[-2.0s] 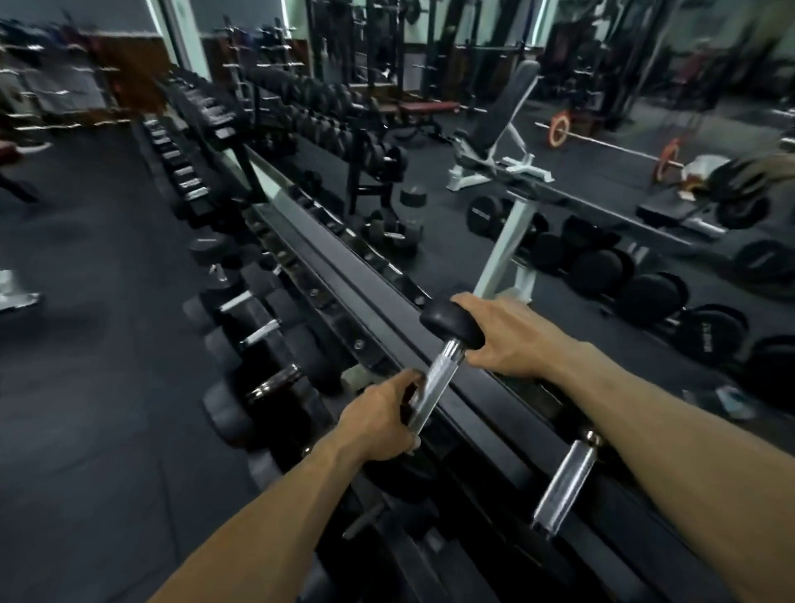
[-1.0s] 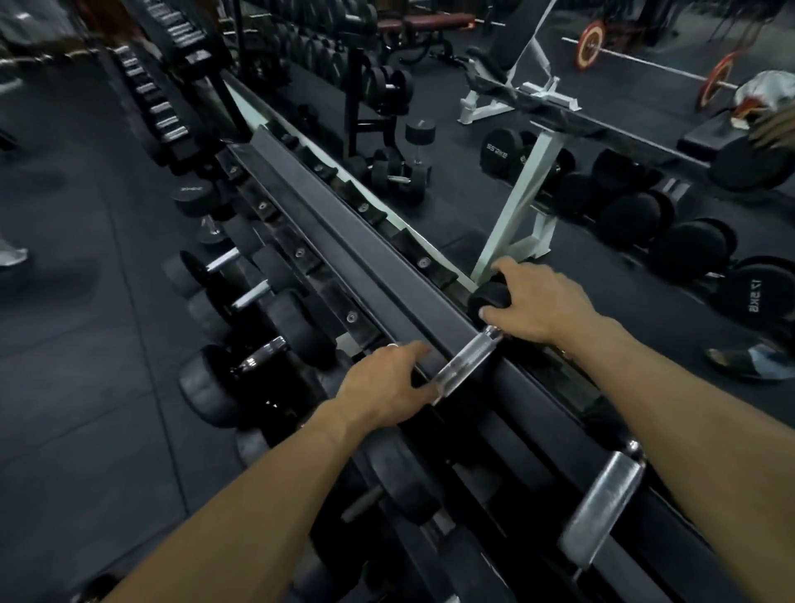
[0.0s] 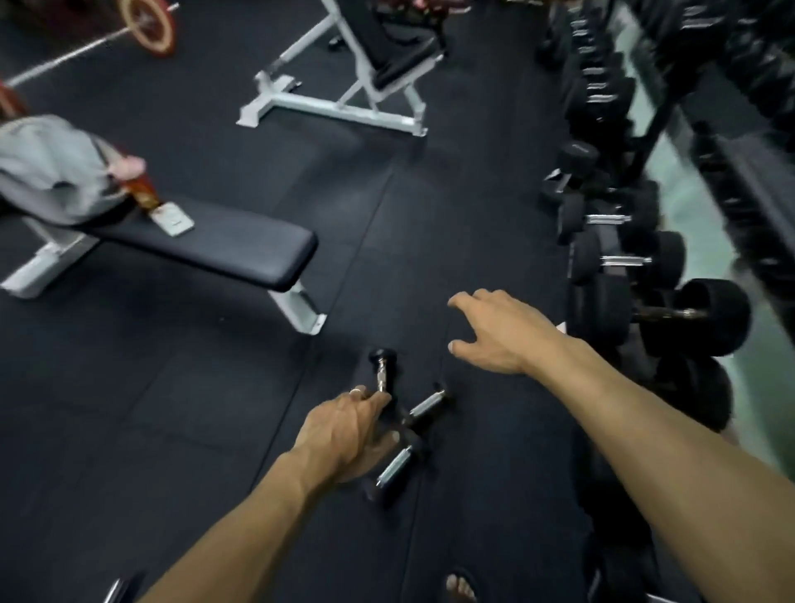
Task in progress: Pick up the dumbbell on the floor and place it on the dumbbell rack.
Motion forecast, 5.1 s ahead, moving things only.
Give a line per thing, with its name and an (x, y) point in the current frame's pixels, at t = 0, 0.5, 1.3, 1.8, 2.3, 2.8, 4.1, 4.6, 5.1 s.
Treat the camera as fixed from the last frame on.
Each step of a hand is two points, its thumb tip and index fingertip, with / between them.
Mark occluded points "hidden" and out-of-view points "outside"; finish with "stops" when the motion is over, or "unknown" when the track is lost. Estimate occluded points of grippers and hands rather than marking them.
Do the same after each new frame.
small black dumbbell with contoured chrome handle: hidden (327, 404) (336, 430) (335, 429) (329, 382) (354, 270) outside outside outside
left hand: (400, 428)/(390, 404) (345, 434)/(336, 420) (345, 445)/(337, 444) (344, 450)/(338, 444) (334, 408)/(329, 403) (353, 305)/(349, 294) outside outside outside
right hand: (448, 338)/(450, 296) (357, 383)/(351, 362) (338, 419)/(328, 400) (334, 416)/(324, 403) (331, 367)/(320, 347) (367, 247)/(356, 215) outside outside outside

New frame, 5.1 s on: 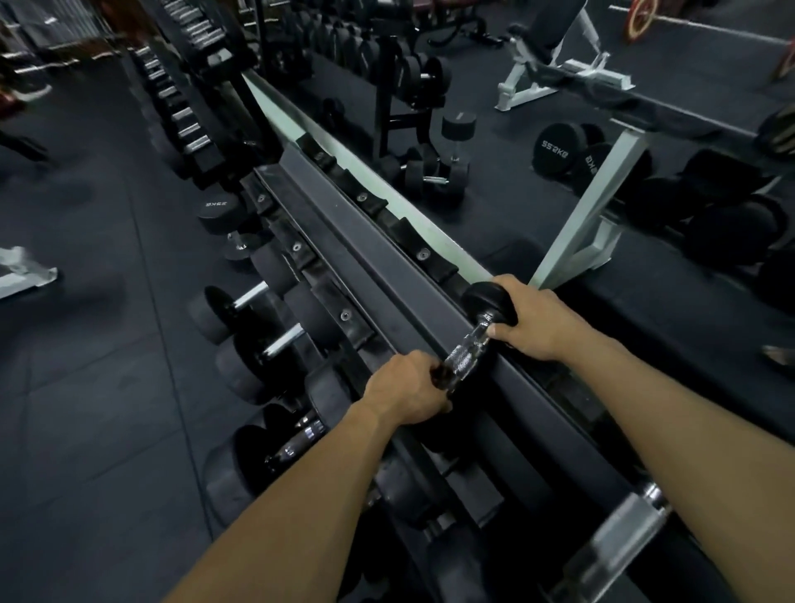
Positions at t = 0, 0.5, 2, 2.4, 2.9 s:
small black dumbbell with contoured chrome handle: (465, 354) (434, 390) hidden hidden hidden
left hand: (450, 401)/(441, 389) (312, 453)/(309, 418) outside outside outside
right hand: (488, 330)/(486, 287) (332, 368)/(339, 311) outside outside outside

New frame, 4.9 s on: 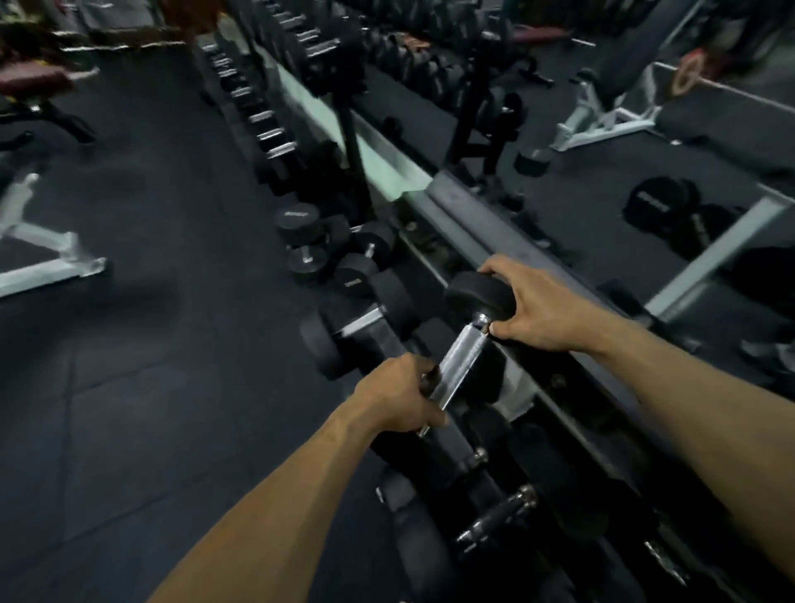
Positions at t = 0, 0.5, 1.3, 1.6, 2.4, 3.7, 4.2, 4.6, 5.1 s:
black dumbbell with straight chrome handle: (456, 366) (615, 328) (598, 340) stops
thin-headed black dumbbell with straight chrome handle: outside outside outside outside outside outside outside outside (263, 398)
left hand: (448, 420)/(431, 396) (602, 369)/(589, 345) (529, 345)/(507, 341) (397, 440)/(377, 418) outside outside outside outside (260, 447)/(250, 408)
right hand: (488, 332)/(475, 285) (648, 306)/(642, 267) (546, 274)/(548, 237) (418, 352)/(415, 308) outside outside outside outside/(176, 597) (277, 365)/(270, 343)

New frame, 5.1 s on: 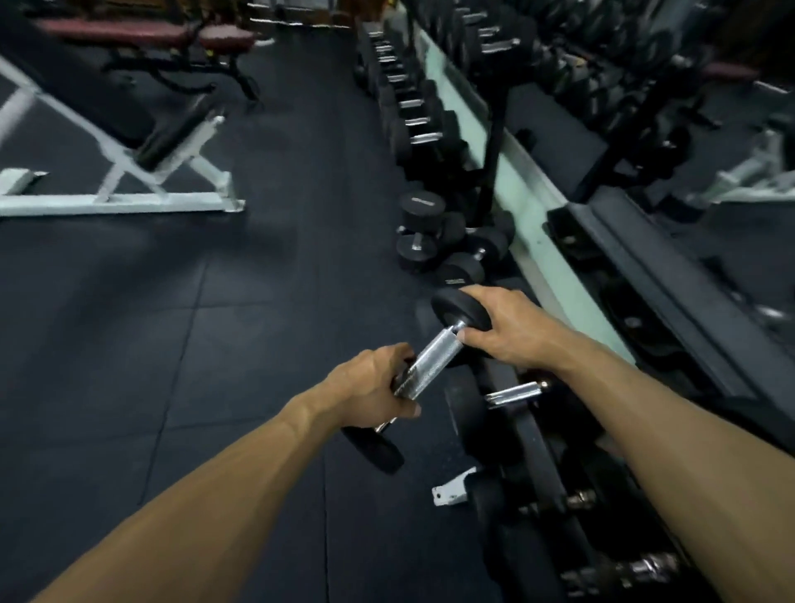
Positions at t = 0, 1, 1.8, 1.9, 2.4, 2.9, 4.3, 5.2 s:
thin-headed black dumbbell with straight chrome handle: (430, 363) (704, 289) (687, 299) stops
small black dumbbell with contoured chrome handle: outside outside outside outside outside outside outside (378, 335)
left hand: (421, 409)/(413, 368) (697, 312)/(682, 300) (639, 272)/(620, 267) (598, 277)/(582, 270) (330, 453)/(317, 426) outside outside (371, 392)/(352, 381)
right hand: (456, 335)/(450, 312) (737, 273)/(737, 262) (658, 238)/(663, 211) (611, 240)/(617, 213) (356, 388)/(355, 344) outside outside (390, 295)/(385, 259)

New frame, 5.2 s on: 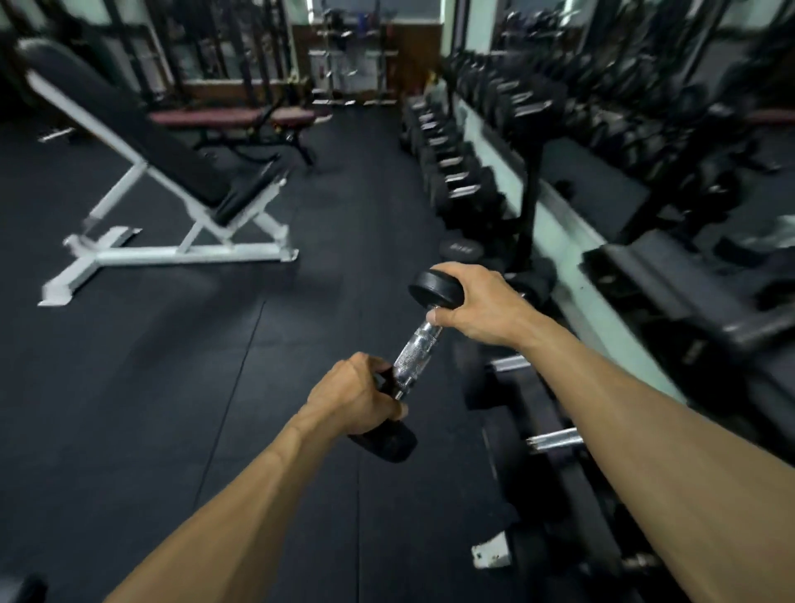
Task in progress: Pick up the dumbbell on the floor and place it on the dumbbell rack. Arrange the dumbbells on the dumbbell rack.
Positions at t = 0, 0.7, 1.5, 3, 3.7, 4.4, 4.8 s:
small black dumbbell with contoured chrome handle: (415, 356) (615, 248) (656, 249) stops
left hand: (407, 409)/(390, 397) (595, 280)/(591, 271) (645, 243)/(633, 240) (720, 303)/(669, 286) (727, 372)/(684, 305) (774, 368)/(700, 298) outside
right hand: (426, 320)/(422, 289) (633, 229)/(634, 210) (684, 236)/(694, 229) outside outside outside outside

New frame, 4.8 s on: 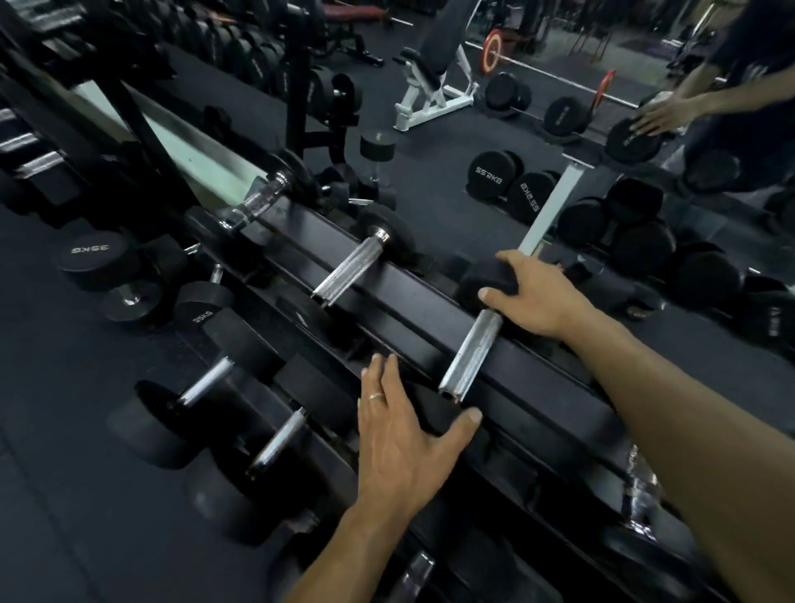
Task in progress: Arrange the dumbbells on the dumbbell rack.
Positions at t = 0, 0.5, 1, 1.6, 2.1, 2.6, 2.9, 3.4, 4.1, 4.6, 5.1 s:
left hand: (478, 411)/(388, 348) (501, 453)/(419, 368) (501, 461)/(421, 366) (642, 527)/(531, 444) (728, 593)/(597, 496) (698, 594)/(591, 485) (705, 597)/(591, 491) outside outside outside outside
right hand: (481, 289)/(498, 252) (504, 298)/(518, 284) (504, 298)/(522, 284) (651, 377)/(661, 324) (664, 409)/(667, 389) (684, 422)/(689, 405) (706, 455)/(714, 404) outside outside outside outside

